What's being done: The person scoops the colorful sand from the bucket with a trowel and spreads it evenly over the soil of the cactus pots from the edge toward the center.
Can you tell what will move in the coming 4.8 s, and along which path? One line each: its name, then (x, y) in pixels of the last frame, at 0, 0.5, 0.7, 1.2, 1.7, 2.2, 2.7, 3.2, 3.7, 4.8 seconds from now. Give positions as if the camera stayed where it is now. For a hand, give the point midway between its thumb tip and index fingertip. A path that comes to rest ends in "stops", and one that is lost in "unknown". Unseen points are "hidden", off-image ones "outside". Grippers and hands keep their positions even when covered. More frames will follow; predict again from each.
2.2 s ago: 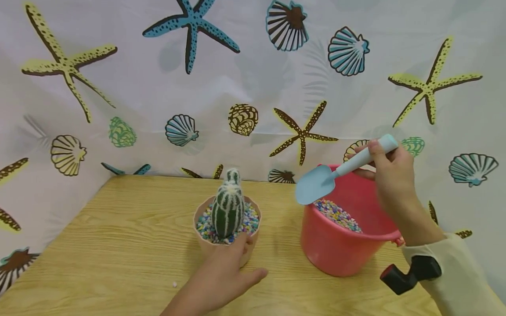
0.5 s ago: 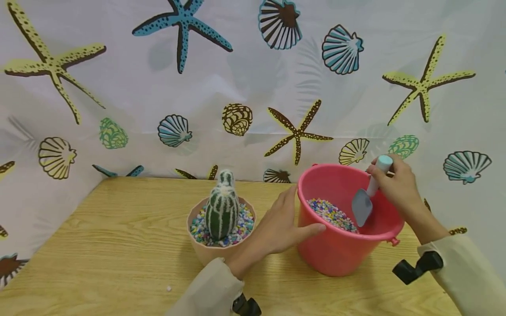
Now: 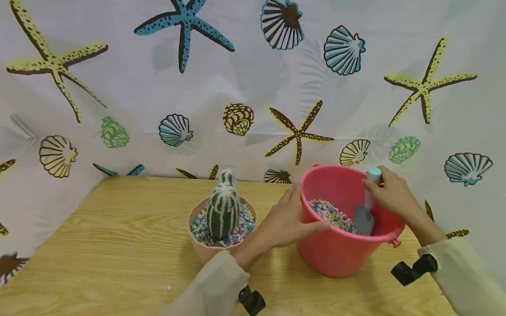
light blue plastic trowel: (367, 207) (356, 202) (351, 199) (346, 195) (346, 195) (351, 191) (352, 189) (354, 186) (353, 184) (339, 190)
left hand: (296, 195) (298, 195) (298, 195) (298, 194) (297, 194) (298, 194) (297, 195) (294, 196) (282, 202) (252, 224)
right hand: (341, 177) (337, 171) (336, 167) (346, 164) (352, 165) (362, 165) (364, 166) (366, 165) (367, 163) (357, 168)

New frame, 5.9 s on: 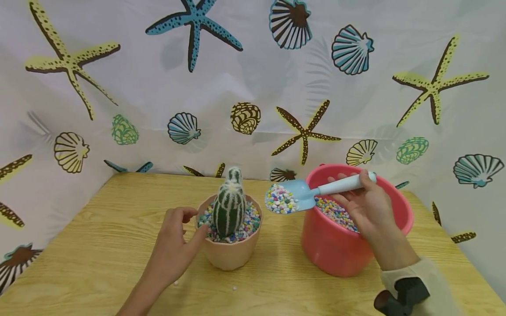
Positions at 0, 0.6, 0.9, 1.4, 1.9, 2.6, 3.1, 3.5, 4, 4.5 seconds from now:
light blue plastic trowel: (313, 193) (305, 192) (304, 192) (301, 192) (300, 194) (300, 193) (298, 192) (284, 193) (282, 182) (277, 186)
left hand: (196, 210) (203, 208) (203, 212) (216, 210) (212, 211) stops
right hand: (337, 166) (328, 165) (325, 166) (321, 167) (318, 168) (317, 167) (309, 164) (288, 162) (283, 152) (277, 157)

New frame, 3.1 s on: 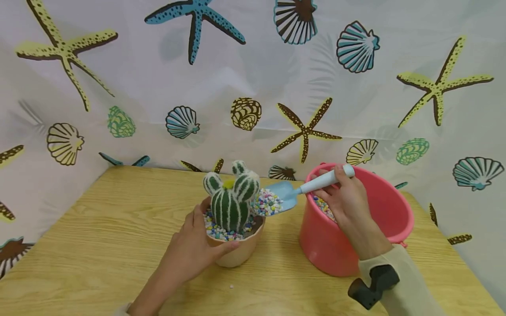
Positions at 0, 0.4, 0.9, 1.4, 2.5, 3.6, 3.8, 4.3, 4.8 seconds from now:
light blue plastic trowel: (298, 191) (284, 192) (283, 181) (278, 185) (325, 176) (374, 190) (379, 192) (381, 196) (377, 198)
left hand: (212, 211) (212, 210) (211, 210) (210, 210) (212, 214) (208, 214) (208, 218) (234, 237) (278, 231)
right hand: (310, 163) (290, 161) (285, 150) (278, 155) (335, 149) (383, 162) (385, 164) (381, 166) (369, 167)

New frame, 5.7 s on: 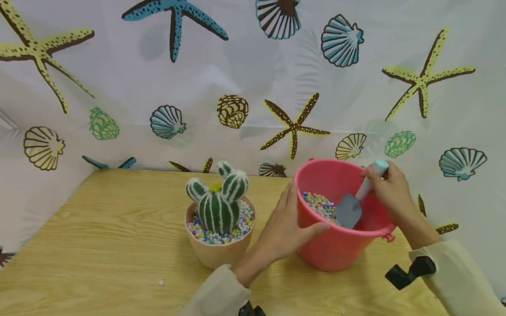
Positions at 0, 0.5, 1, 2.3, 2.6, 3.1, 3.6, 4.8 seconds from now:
light blue plastic trowel: (357, 200) (343, 189) (346, 185) (344, 181) (333, 185) (316, 192) (301, 194) (275, 200)
left hand: (293, 193) (293, 194) (291, 194) (276, 202) (265, 208) (243, 222) (214, 222) (189, 214)
right hand: (343, 166) (348, 161) (360, 163) (360, 159) (350, 161) (336, 166) (320, 163) (282, 163)

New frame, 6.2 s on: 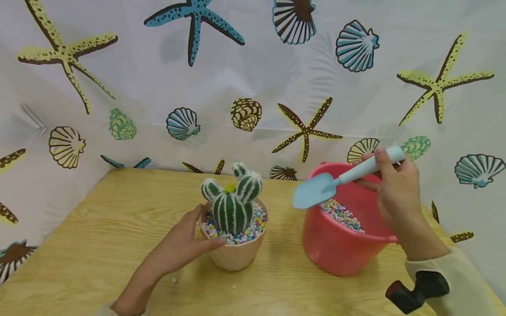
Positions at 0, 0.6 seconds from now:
light blue plastic trowel: (336, 183) (377, 189)
right hand: (350, 150) (387, 158)

